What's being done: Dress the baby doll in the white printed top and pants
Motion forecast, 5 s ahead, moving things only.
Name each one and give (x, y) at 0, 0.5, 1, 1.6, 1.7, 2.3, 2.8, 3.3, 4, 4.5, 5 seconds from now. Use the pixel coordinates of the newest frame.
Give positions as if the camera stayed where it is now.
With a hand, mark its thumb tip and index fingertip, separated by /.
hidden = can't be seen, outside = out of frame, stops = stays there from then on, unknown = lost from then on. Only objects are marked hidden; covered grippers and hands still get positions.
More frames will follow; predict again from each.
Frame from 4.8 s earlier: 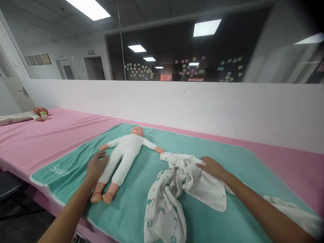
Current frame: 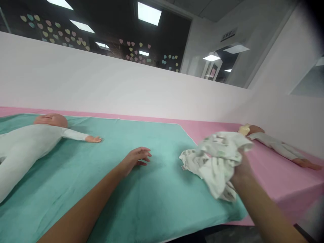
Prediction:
white printed baby top: (191, 161) (216, 171) (202, 135) hidden hidden hidden outside hidden hidden outside outside
white printed baby pants: (221, 162) hidden hidden (218, 175) stops
left hand: (149, 154)/(151, 152) (201, 172)/(202, 165) (207, 93)/(194, 103) (216, 201)/(205, 210) unknown

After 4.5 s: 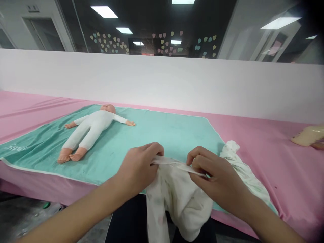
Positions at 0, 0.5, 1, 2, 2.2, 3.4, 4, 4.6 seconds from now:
white printed baby top: (178, 196) (176, 180) (196, 209) (172, 149) (169, 140) (167, 136) (168, 134) (168, 134)
left hand: (151, 163)/(161, 160) (161, 160)/(156, 163) (175, 189)/(171, 186) unknown
right hand: (199, 172)/(205, 178) (210, 168)/(196, 156) (195, 157)/(195, 165) (200, 130)/(203, 138) (190, 124)/(193, 128) (173, 130)/(174, 127) (176, 148)/(173, 144) (185, 142)/(184, 145)

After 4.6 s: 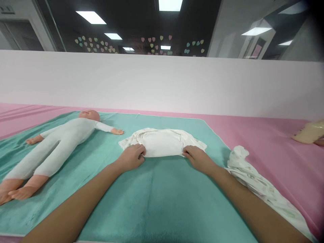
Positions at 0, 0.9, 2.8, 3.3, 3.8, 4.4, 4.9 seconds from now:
baby doll with white cloth body: (70, 134) (70, 134) (70, 134) (67, 132) (91, 121) (166, 141) (165, 144)
left hand: (140, 156)/(143, 156) (136, 150)/(137, 146) (54, 147)/(49, 141) (51, 135)/(65, 141) (71, 124)/(88, 127) (157, 143)/(162, 144) (141, 138)/(143, 140)
right hand: (185, 153)/(184, 156) (147, 152)/(149, 143) (107, 122)/(108, 124) unknown

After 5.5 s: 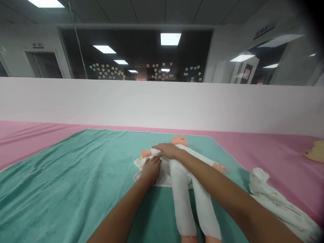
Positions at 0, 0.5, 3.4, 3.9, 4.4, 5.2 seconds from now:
baby doll with white cloth body: (184, 164) (186, 164) (177, 162) (176, 165) (179, 163) (164, 159)
white printed baby top: (165, 172) hidden (199, 167) (191, 167) (189, 168) (187, 170)
right hand: (159, 155)/(154, 150) (164, 152)/(158, 148) (189, 161)/(185, 156) (191, 159)/(186, 154) unknown

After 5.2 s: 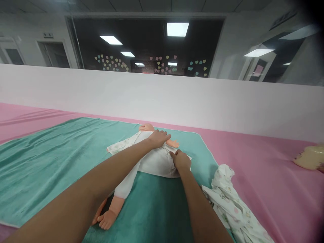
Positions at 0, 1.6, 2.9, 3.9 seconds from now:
baby doll with white cloth body: (138, 148) (142, 152) (148, 153) (146, 152)
white printed baby top: (159, 161) (160, 154) (147, 148) (151, 149)
white printed baby pants: (233, 208) (233, 208) (233, 208) (214, 208)
left hand: (162, 139)/(167, 139) (169, 144)/(169, 143) (134, 160)/(136, 147) (125, 155)/(128, 153)
right hand: (172, 152)/(176, 155) (169, 151)/(165, 142) (157, 150)/(157, 145) (200, 214)/(196, 197)

